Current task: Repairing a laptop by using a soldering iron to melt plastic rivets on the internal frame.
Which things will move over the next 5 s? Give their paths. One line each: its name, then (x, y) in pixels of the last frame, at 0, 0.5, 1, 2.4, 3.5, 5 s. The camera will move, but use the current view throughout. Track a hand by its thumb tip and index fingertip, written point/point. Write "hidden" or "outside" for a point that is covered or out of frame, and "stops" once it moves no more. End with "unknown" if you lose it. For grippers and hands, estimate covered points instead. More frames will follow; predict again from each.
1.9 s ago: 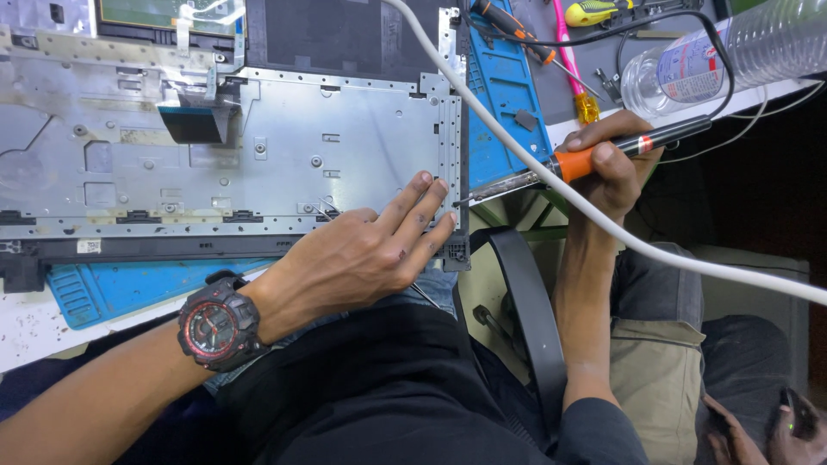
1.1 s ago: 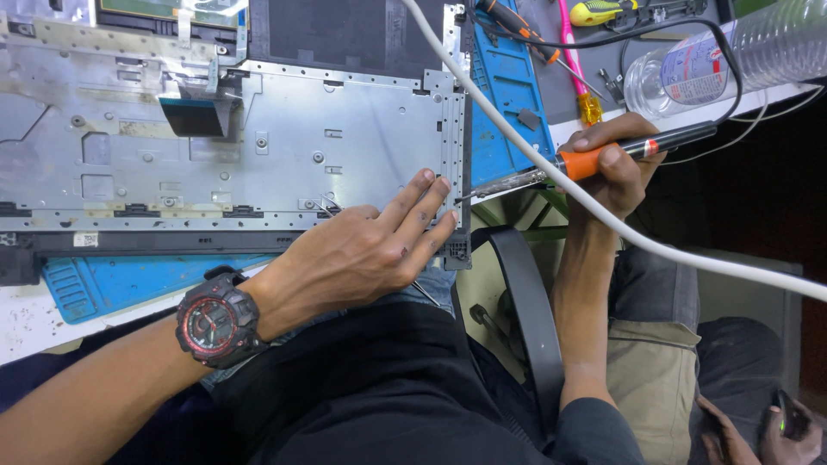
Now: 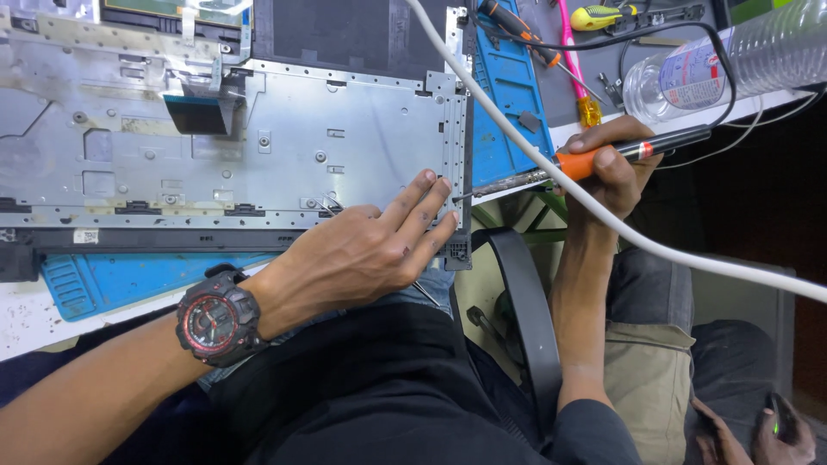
orange and black soldering iron: (578, 164) (581, 162) (606, 157) (593, 180) (583, 176) (584, 177)
metal tweezers: (420, 289) (420, 289) (425, 291) (321, 234) (332, 234) (447, 268)
left hand: (408, 225)/(450, 212) (409, 226)/(449, 211) (411, 222)/(455, 197) (407, 232)/(443, 216) (438, 229)/(439, 219) (431, 225)/(441, 217)
right hand: (597, 150)/(577, 145) (604, 148)/(583, 143) (628, 138)/(606, 145) (614, 169)/(595, 164) (610, 161)/(594, 161) (612, 158)/(595, 160)

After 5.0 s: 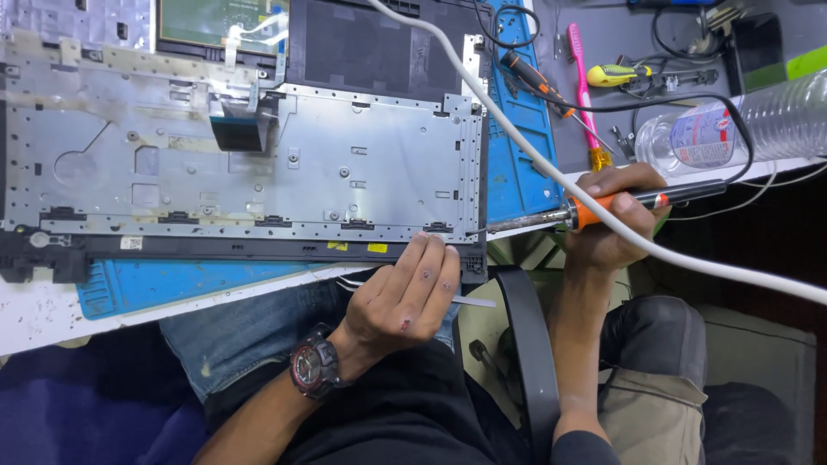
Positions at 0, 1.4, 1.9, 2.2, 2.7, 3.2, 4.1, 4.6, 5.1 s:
metal tweezers: (460, 300) (456, 300) (454, 301) (455, 303) (454, 304) (453, 302) (452, 302) (456, 305) (446, 341)
left hand: (446, 258)/(455, 250) (442, 256)/(451, 249) (442, 258)/(451, 251) (443, 263)/(452, 251) (442, 262)/(453, 252) (441, 258)/(452, 251) (443, 260)/(450, 252) (448, 261)/(455, 254) (439, 277)/(441, 272)
right hand: (621, 195)/(605, 195) (609, 194)/(592, 195) (615, 195)/(595, 197) (620, 196)/(599, 198) (614, 198)/(595, 199) (609, 198)/(591, 195) (613, 194)/(589, 194) (617, 193)/(597, 196) (634, 184)/(614, 186)

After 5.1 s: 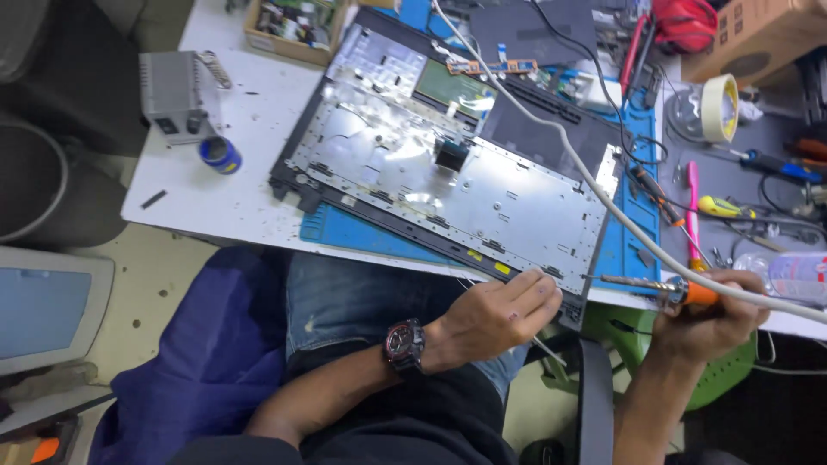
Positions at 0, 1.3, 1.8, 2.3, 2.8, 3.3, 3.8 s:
orange and black soldering iron: (698, 294) (681, 286) (668, 291) (682, 291) stops
metal tweezers: (543, 347) hidden (659, 203) (699, 53) (722, 46) (721, 54) (720, 64)
right hand: (729, 287)/(708, 285) (710, 277)/(686, 269) (699, 284)/(678, 275) (708, 289)/(684, 278) stops

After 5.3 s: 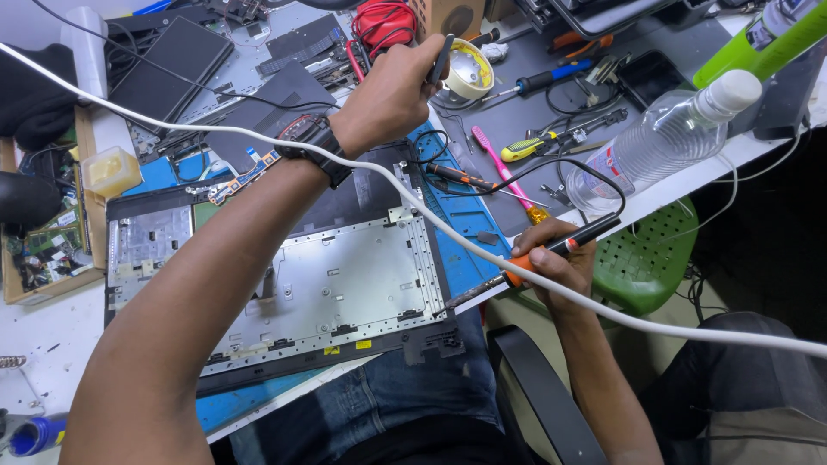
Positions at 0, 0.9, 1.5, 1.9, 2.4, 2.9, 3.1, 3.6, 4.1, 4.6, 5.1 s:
orange and black soldering iron: (523, 269) (523, 269) (535, 246) (534, 251) (544, 266) (546, 266) (543, 264) (534, 266) (536, 263) (550, 260) (549, 262)
metal tweezers: (441, 61) (445, 67) (367, 340) outside (338, 352) (359, 339) (352, 338) (313, 426) (405, 396) (400, 390) (400, 391)
left hand: (422, 87)/(436, 75) (425, 99)/(445, 88) (387, 344)/(404, 341) (303, 445)/outside (361, 351)/(345, 346) (385, 337)/(369, 328) (381, 336)/(364, 325) (339, 411)/(364, 391) (415, 356)/(410, 330) (384, 366)/(410, 333) (384, 360)/(409, 332)
right hand: (532, 255)/(517, 250) (538, 253)/(524, 250) (546, 233)/(533, 233) (542, 240)/(531, 241) (560, 250)/(545, 249) (559, 247)/(546, 247) (558, 247)/(546, 245) (545, 250)/(536, 248) (547, 251)/(538, 246) (559, 243)/(549, 245) (557, 243)/(550, 245)

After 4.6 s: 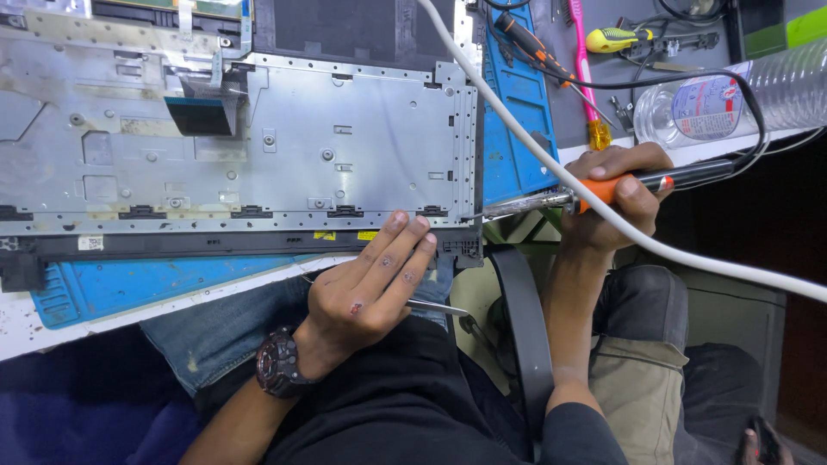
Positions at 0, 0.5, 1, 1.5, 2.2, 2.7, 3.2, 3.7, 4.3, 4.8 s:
orange and black soldering iron: (600, 194) (594, 194) (590, 194) (589, 190) (583, 187) (599, 186) (590, 190) stops
right hand: (621, 178)/(604, 176) (616, 177)/(601, 176) (614, 177)/(601, 175) (613, 175)/(598, 173) (607, 168)/(585, 168) (619, 165)/(595, 171) (613, 172)/(597, 173) stops

